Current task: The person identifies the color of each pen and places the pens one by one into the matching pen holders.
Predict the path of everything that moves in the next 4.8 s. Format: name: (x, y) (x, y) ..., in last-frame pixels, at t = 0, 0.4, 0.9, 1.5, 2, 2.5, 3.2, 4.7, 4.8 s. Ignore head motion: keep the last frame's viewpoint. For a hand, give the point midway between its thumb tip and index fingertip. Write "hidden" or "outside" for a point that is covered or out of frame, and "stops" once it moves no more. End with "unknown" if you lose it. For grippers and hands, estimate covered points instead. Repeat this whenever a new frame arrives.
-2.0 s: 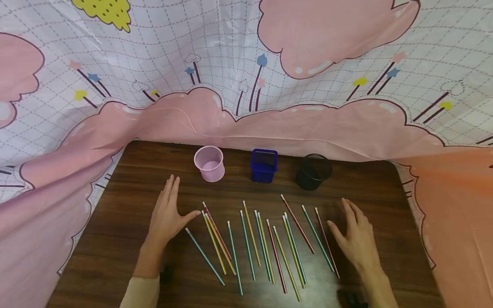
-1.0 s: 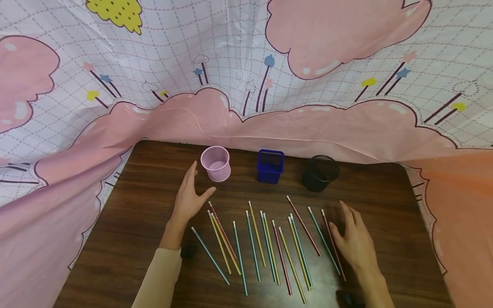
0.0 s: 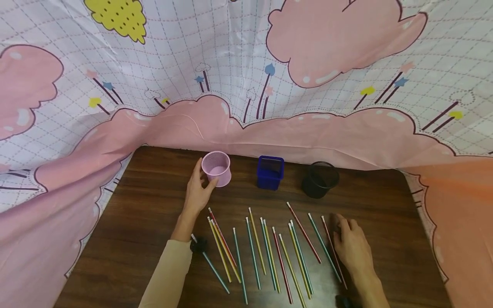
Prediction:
red pencil with white eraser: (334, 252) (334, 252) (336, 251) (335, 252) (331, 248) (323, 240) (310, 230) (285, 210) (284, 209)
right hand: (338, 222) (333, 224) (331, 225) (335, 223) (335, 217) (330, 209) (320, 201) (300, 184) (297, 183)

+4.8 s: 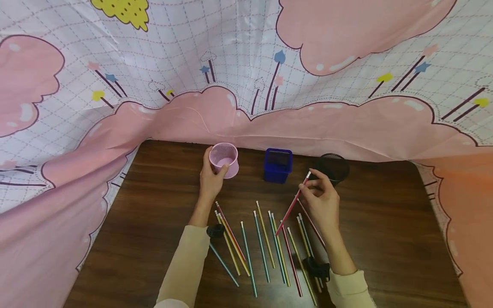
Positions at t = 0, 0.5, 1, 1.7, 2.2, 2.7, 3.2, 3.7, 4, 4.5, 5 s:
red pencil with white eraser: (293, 204) (288, 195) (281, 187) (274, 178) (263, 166) (259, 158) (255, 148) (251, 145) (247, 146) (234, 154) (234, 154)
right hand: (306, 177) (303, 169) (295, 163) (288, 153) (278, 144) (275, 137) (273, 130) (270, 127) (264, 129) (258, 133) (266, 141)

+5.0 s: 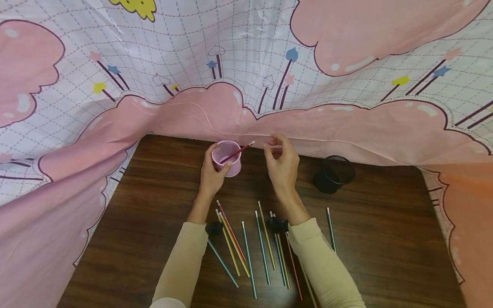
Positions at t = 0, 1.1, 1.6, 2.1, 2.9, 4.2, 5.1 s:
right hand: (271, 141) (290, 163) (296, 171) (301, 179) (307, 191) (309, 208) (312, 211)

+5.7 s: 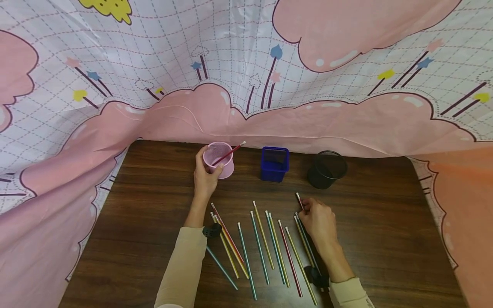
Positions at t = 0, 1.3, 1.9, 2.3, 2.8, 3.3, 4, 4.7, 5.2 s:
red pencil with white eraser: (308, 224) (301, 222) (295, 213) (289, 206) (282, 198) (275, 191) (264, 176) (262, 162) (258, 152)
right hand: (306, 207) (305, 202) (300, 194) (293, 186) (285, 177) (279, 172) (271, 161) (271, 149) (267, 143)

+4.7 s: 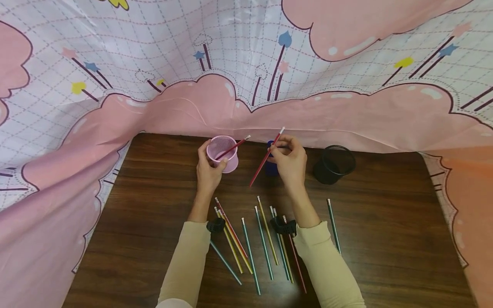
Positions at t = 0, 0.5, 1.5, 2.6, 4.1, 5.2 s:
red pencil with white eraser: (267, 157) (263, 146) (256, 138) (234, 149) stops
right hand: (277, 143) (273, 137) (269, 128) (259, 134) (261, 151) (256, 151)

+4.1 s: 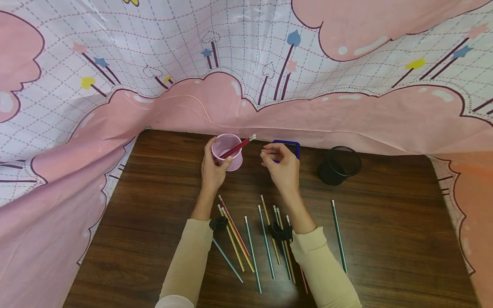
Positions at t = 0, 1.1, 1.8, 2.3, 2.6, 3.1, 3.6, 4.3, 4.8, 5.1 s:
right hand: (266, 150) (261, 151) (264, 152) (268, 157) (270, 159) (275, 165) (280, 171) (285, 181) (288, 188) (291, 192)

